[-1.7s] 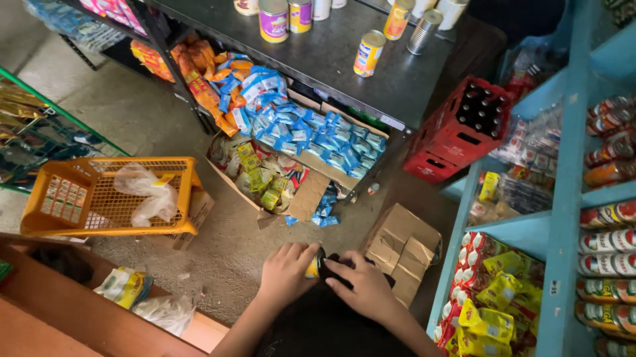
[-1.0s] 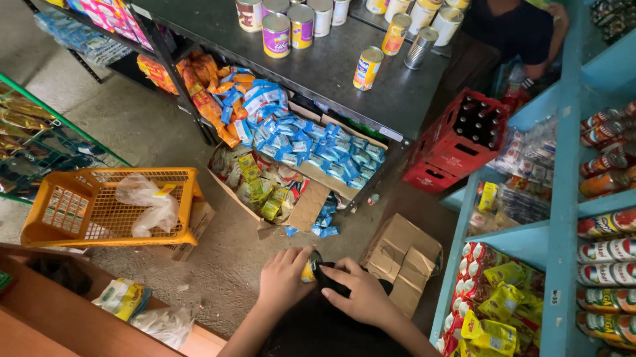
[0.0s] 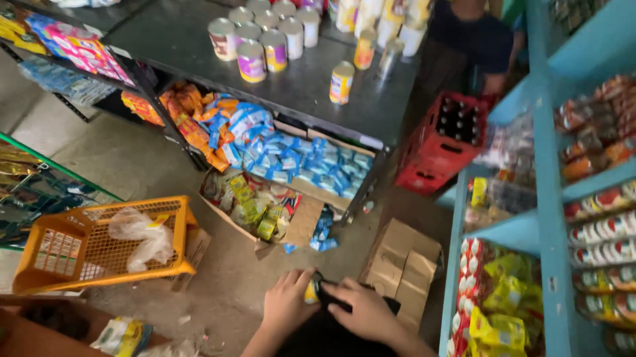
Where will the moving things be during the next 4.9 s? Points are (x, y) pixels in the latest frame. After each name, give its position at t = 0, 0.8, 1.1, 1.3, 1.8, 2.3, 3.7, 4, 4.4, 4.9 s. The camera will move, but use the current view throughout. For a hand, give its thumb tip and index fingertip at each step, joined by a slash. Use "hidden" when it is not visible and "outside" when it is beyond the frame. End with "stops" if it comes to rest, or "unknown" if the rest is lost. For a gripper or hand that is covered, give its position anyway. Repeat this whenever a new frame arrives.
small yellow-labeled can: (310, 290) (313, 294) (308, 291) (310, 296) (304, 293) (304, 295) (331, 249) (316, 262) (316, 273) (341, 284)
black cloth: (337, 299) (340, 302) (336, 303) (335, 306) (331, 304) (330, 303) (352, 258) (341, 266) (342, 283) (367, 296)
left hand: (314, 301)/(314, 268) (318, 305)/(317, 271) (313, 303)/(312, 270) (311, 305)/(314, 274) (308, 300)/(307, 269) (308, 305)/(309, 271) (332, 260)/(342, 231) (319, 273)/(322, 241) (321, 282)/(319, 250) (345, 292)/(344, 258)
right hand: (334, 310)/(324, 287) (337, 309)/(328, 291) (333, 311)/(326, 294) (335, 307)/(327, 294) (334, 306)/(320, 290) (332, 305)/(319, 295) (351, 261)/(346, 246) (339, 273)/(332, 261) (342, 288)/(331, 275) (367, 298)/(357, 279)

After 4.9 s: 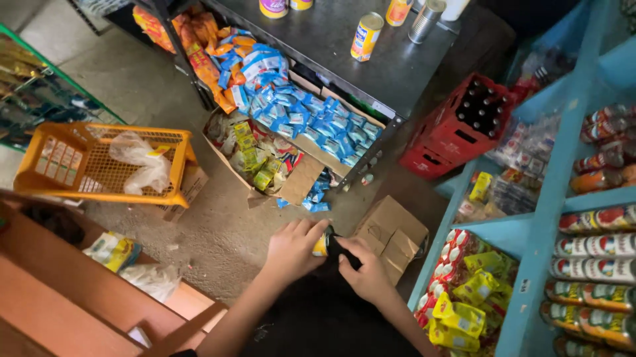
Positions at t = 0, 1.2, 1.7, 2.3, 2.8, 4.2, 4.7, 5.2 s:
small yellow-labeled can: (319, 243) (385, 318) (392, 327) (392, 322) (402, 321) (385, 299) (381, 294) (370, 283)
black cloth: (343, 259) (404, 332) (412, 333) (414, 335) (421, 335) (397, 315) (396, 298) (391, 279)
left hand: (322, 251)/(327, 219) (383, 322)/(397, 292) (390, 329)/(406, 302) (389, 328)/(406, 295) (399, 326)/(414, 298) (383, 301)/(390, 273) (386, 293)/(384, 267) (371, 289)/(373, 254)
right hand: (342, 261)/(337, 242) (410, 327)/(400, 298) (416, 339)/(405, 310) (417, 341)/(406, 315) (425, 339)/(416, 315) (403, 314)/(394, 286) (401, 298)/(391, 273) (398, 273)/(385, 260)

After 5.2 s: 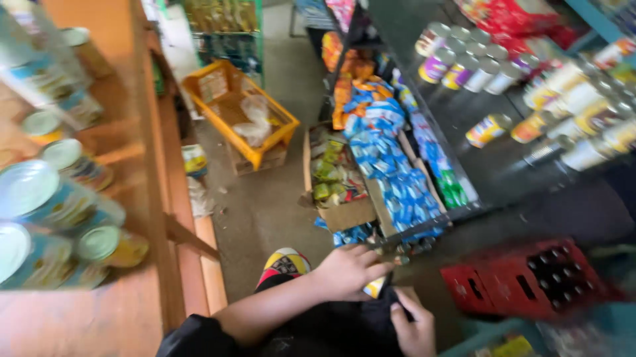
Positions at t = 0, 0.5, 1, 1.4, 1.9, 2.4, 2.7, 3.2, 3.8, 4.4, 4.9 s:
small yellow-labeled can: (373, 285) (344, 264) (289, 264) (277, 269) (290, 270) (293, 265) (291, 266) (281, 271) (278, 273) (295, 277) (287, 276)
black cloth: (385, 310) (346, 303) (300, 308) (284, 311) (300, 303) (305, 295) (307, 295) (299, 300) (291, 304) (305, 307) (299, 310)
left hand: (368, 294)/(393, 261) (342, 254)/(353, 230) (296, 275)/(292, 242) (283, 277)/(288, 244) (295, 281)/(298, 246) (293, 281)/(300, 246) (289, 276)/(298, 244) (282, 283)/(290, 246) (275, 283)/(286, 251) (293, 293)/(302, 257) (289, 292)/(296, 253)
right hand: (394, 310)/(390, 292) (369, 282)/(365, 258) (308, 291)/(307, 269) (293, 302)/(295, 272) (306, 295)/(304, 267) (313, 293)/(307, 266) (312, 289)/(305, 271) (308, 291)/(295, 268) (300, 302)/(293, 275) (312, 304)/(308, 278) (307, 309)/(302, 281)

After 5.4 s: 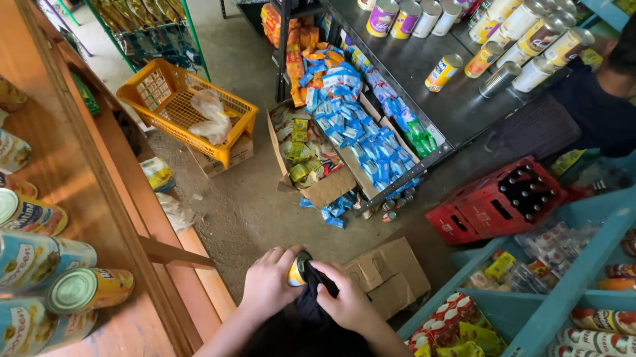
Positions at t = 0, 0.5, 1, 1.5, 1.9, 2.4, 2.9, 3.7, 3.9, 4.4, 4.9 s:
small yellow-labeled can: (297, 270) (301, 275) (305, 278) (301, 276) (302, 275) (296, 268) (283, 260) (294, 278) stops
black cloth: (313, 295) (321, 300) (323, 306) (322, 303) (323, 299) (316, 291) (304, 291) (319, 281) (320, 275) stops
left hand: (302, 282)/(302, 247) (309, 287)/(308, 252) (310, 296)/(311, 254) (306, 292)/(308, 252) (310, 289)/(308, 251) (299, 281)/(300, 243) (290, 275)/(286, 236) (292, 292)/(301, 254) (291, 286)/(299, 251) stops
right hand: (320, 290)/(311, 264) (328, 298)/(317, 273) (331, 304)/(322, 277) (330, 302)/(318, 275) (330, 295)/(318, 274) (321, 289)/(311, 262) (311, 285)/(299, 260) (310, 284)/(307, 271) (308, 275)/(308, 266) (312, 276)/(312, 266) (312, 273)/(312, 260)

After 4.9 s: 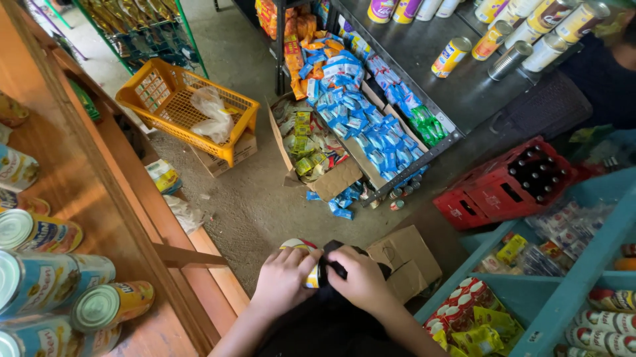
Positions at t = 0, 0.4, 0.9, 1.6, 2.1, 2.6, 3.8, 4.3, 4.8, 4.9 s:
small yellow-labeled can: (311, 274) (313, 273) (318, 278) (311, 273) (319, 266) hidden (314, 253) stops
black cloth: (336, 272) (337, 283) (340, 277) (332, 286) (337, 289) (325, 275) (328, 267) (326, 270) (329, 266) (329, 263)
left hand: (311, 282)/(319, 251) (315, 284)/(318, 250) (320, 281)/(325, 253) (316, 286)/(321, 252) (314, 275)/(321, 246) (316, 261)/(328, 238) (313, 261)/(320, 230) (309, 257)/(314, 228) (314, 256)/(320, 229) (311, 262)/(318, 229)
right hand: (331, 271)/(329, 258) (328, 283)/(327, 275) (337, 266)/(338, 258) (329, 276)/(327, 268) (333, 263)/(332, 264) (326, 261)/(326, 255) (328, 267)/(326, 256) (324, 269)/(321, 260) (332, 253)/(329, 242) (329, 255)/(327, 247)

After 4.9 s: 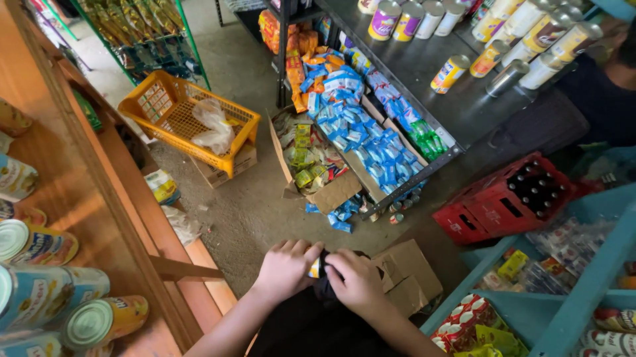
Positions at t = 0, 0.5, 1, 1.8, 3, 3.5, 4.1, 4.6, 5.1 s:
small yellow-labeled can: (313, 266) (321, 276) (316, 273) (309, 264) (309, 258) (320, 269) (321, 267) (328, 285) (327, 288)
black cloth: (329, 278) (337, 284) (330, 293) (321, 284) (320, 280) (337, 280) (340, 278) (344, 289) (345, 292)
left hand: (310, 276)/(318, 242) (318, 284)/(329, 251) (313, 281)/(321, 249) (306, 259)/(313, 241) (314, 270)/(313, 235) (319, 273)/(326, 246) (319, 270)/(325, 244) (325, 286)/(336, 261) (323, 300)/(338, 264)
right hand: (329, 269)/(327, 260) (339, 271)/(339, 253) (328, 283)/(327, 276) (322, 261)/(322, 253) (323, 273)/(321, 261) (337, 260)/(337, 253) (336, 276)/(335, 267) (345, 281)/(345, 271) (345, 283)/(343, 274)

